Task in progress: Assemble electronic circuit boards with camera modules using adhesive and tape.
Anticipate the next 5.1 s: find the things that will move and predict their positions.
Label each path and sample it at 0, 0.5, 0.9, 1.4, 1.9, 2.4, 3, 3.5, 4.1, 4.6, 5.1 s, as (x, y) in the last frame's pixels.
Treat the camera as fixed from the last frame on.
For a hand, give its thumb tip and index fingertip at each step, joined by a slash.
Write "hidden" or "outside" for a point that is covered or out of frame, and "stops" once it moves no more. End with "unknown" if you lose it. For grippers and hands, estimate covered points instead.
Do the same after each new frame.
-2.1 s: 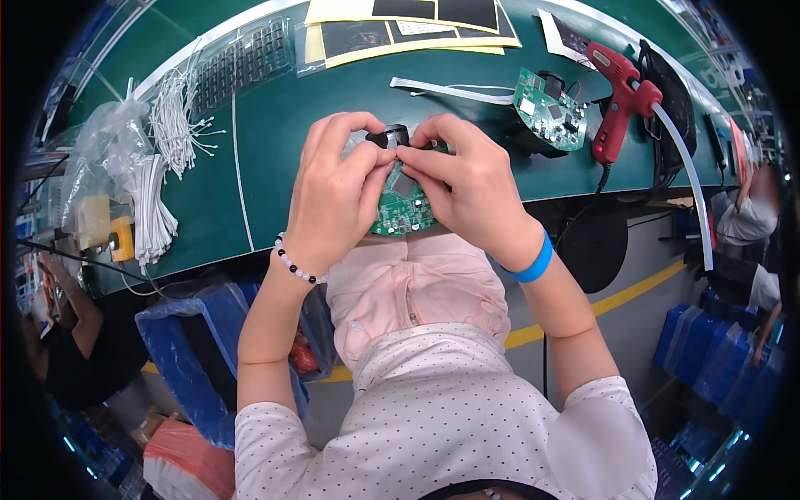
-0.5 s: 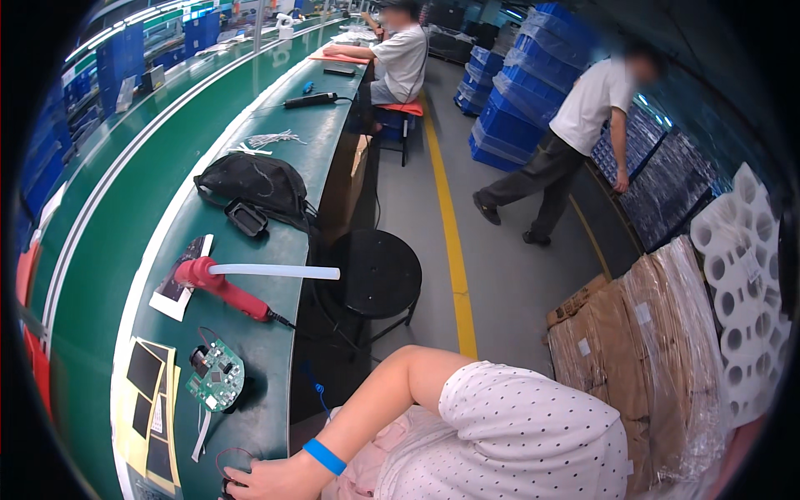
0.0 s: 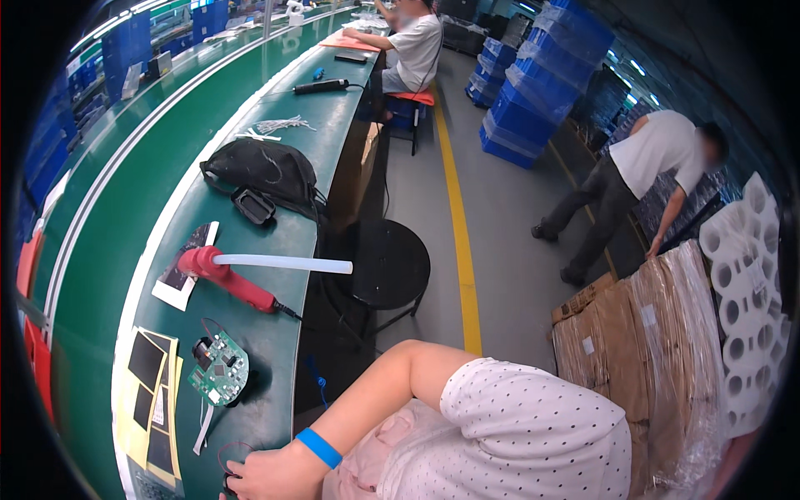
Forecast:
yellow backing sheet with two black tape patches: (140, 400) (140, 400) (140, 400) (140, 400) (140, 400) (140, 400) (140, 400) (140, 400) (144, 395) stops
left hand: outside/(240, 493) (138, 436)/(132, 432) (140, 404)/(136, 410) (132, 424)/(124, 418) (128, 425)/(121, 419) (132, 429)/(125, 423) (139, 426)/(132, 423) (145, 408)/(141, 422) (145, 414)/(136, 413) (145, 405)/(144, 417) (131, 418)/(133, 422)

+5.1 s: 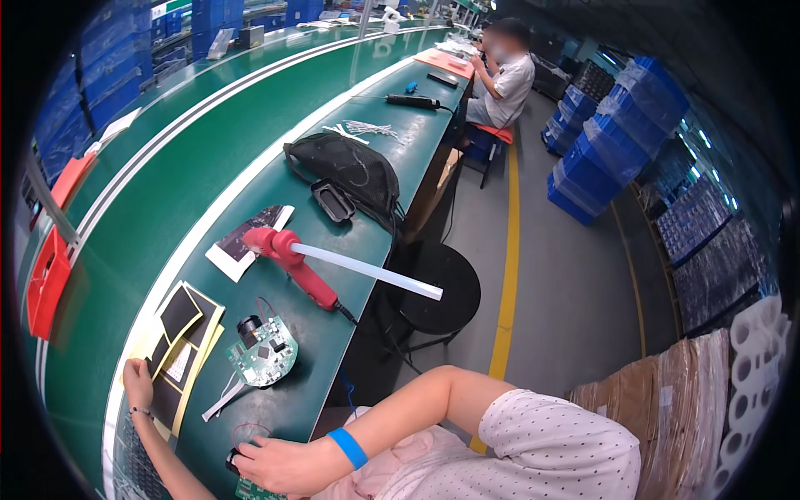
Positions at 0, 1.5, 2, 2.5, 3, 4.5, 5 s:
small black tape piece: hidden (140, 351) (183, 451) (247, 482) (251, 480) (256, 473) (262, 478)
yellow backing sheet with two black tape patches: (162, 340) (144, 341) (141, 417) (141, 417) (141, 417) hidden hidden
stack of yellow black-tape sheets with white label: (181, 367) (183, 340) (168, 404) stops
left hand: (141, 361)/(141, 365) (139, 354)/(141, 358) (184, 460)/(177, 456) (258, 498)/(251, 497) (264, 493)/outside (260, 492)/(252, 492) (257, 493)/(250, 492)
right hand: (298, 499)/(252, 469) (309, 492)/(252, 469) (284, 488)/(232, 462) (238, 474)/(245, 481) (257, 486)/(254, 481) (262, 472)/(257, 473) (267, 481)/(262, 479)

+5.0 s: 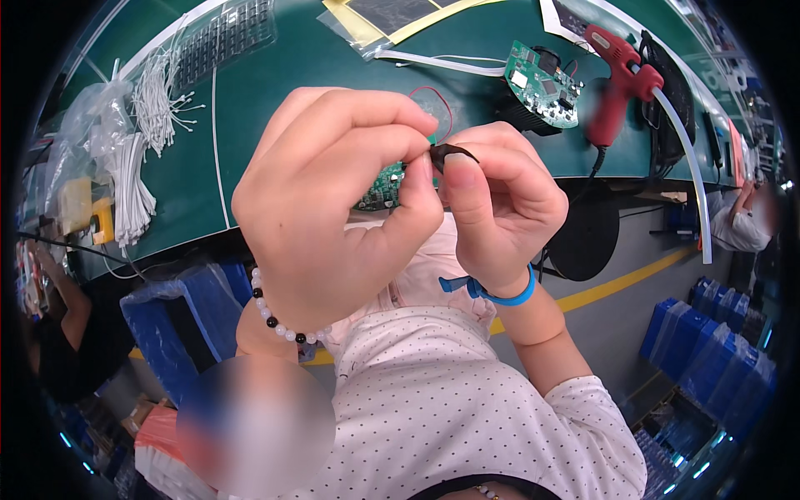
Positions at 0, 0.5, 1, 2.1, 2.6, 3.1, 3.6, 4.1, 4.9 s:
small black tape piece: (450, 155) (463, 133) (455, 151) (451, 146) (405, 251) (390, 246) (396, 218) (404, 195) (294, 59)
left hand: (399, 158)/(410, 145) (412, 155)/(416, 136) (403, 154)/(413, 137) (407, 143)/(424, 144) (377, 227)/(386, 232) (376, 217)/(373, 216) (371, 192)/(371, 196) (373, 180)/(372, 172) (326, 128)/(287, 62)
right hand: (435, 164)/(440, 155) (481, 137)/(452, 130) (440, 164)/(445, 150) (468, 149)/(447, 146) (428, 264)/(422, 238) (429, 261)/(417, 235) (409, 231)/(415, 190) (402, 213)/(412, 198) (418, 169)/(453, 84)

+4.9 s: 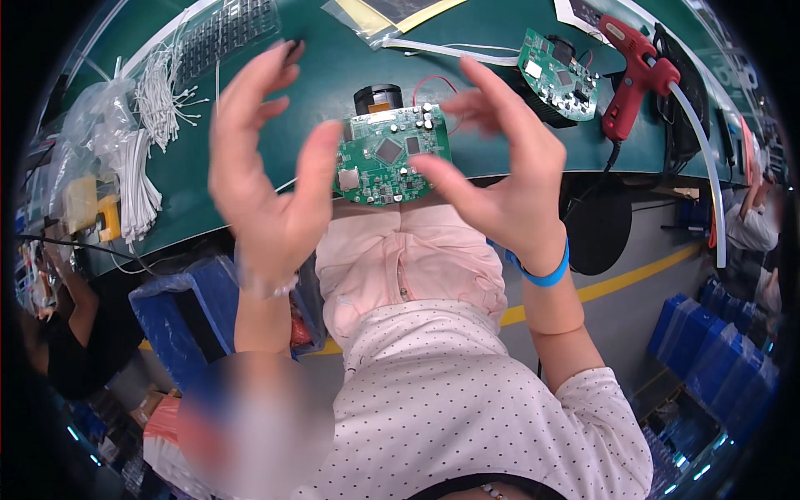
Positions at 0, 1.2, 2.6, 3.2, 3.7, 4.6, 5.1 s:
small black tape piece: (292, 51) hidden hidden hidden (337, 84) (372, 126) (372, 125)
left hand: (329, 121)/(285, 55) (346, 138)/(311, 72) (351, 133)/(323, 68) (349, 135)/(332, 74) (329, 85)/(322, 78) (364, 119)/(352, 126) (362, 120)/(349, 126)
right hand: (426, 162)/(461, 74) (356, 200)/(346, 115) (362, 207)/(357, 110) (357, 211)/(349, 129) (393, 211)/(394, 101) (390, 207)/(438, 77) (388, 209)/(435, 77)

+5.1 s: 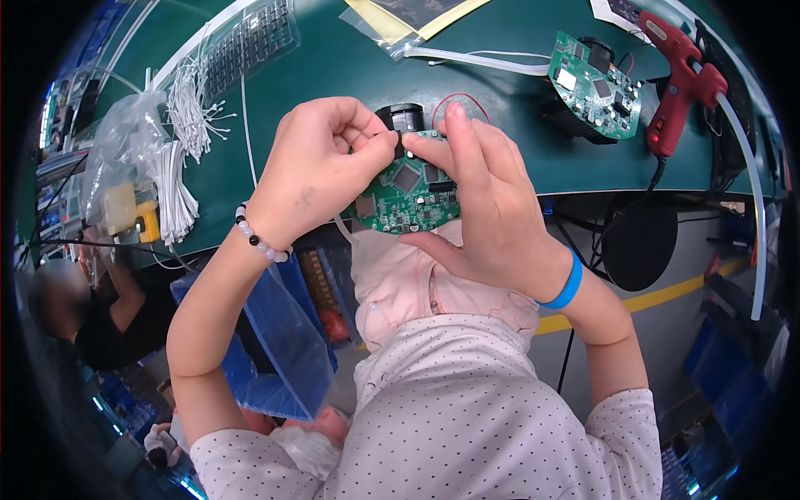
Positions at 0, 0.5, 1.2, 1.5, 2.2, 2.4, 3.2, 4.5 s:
left hand: (386, 141)/(373, 145) (393, 132)/(368, 141) (394, 148)/(332, 174) (390, 138)/(347, 145) (375, 140)/(375, 126) (348, 149)/(337, 149) (366, 139)/(365, 134) (393, 218)/(356, 130)
right hand: (414, 233)/(451, 102) (418, 231)/(441, 107) (421, 233)/(434, 121) (417, 225)/(441, 111) (423, 224)/(421, 115) (389, 244)/(385, 137) (397, 231)/(405, 125) (393, 233)/(471, 119)

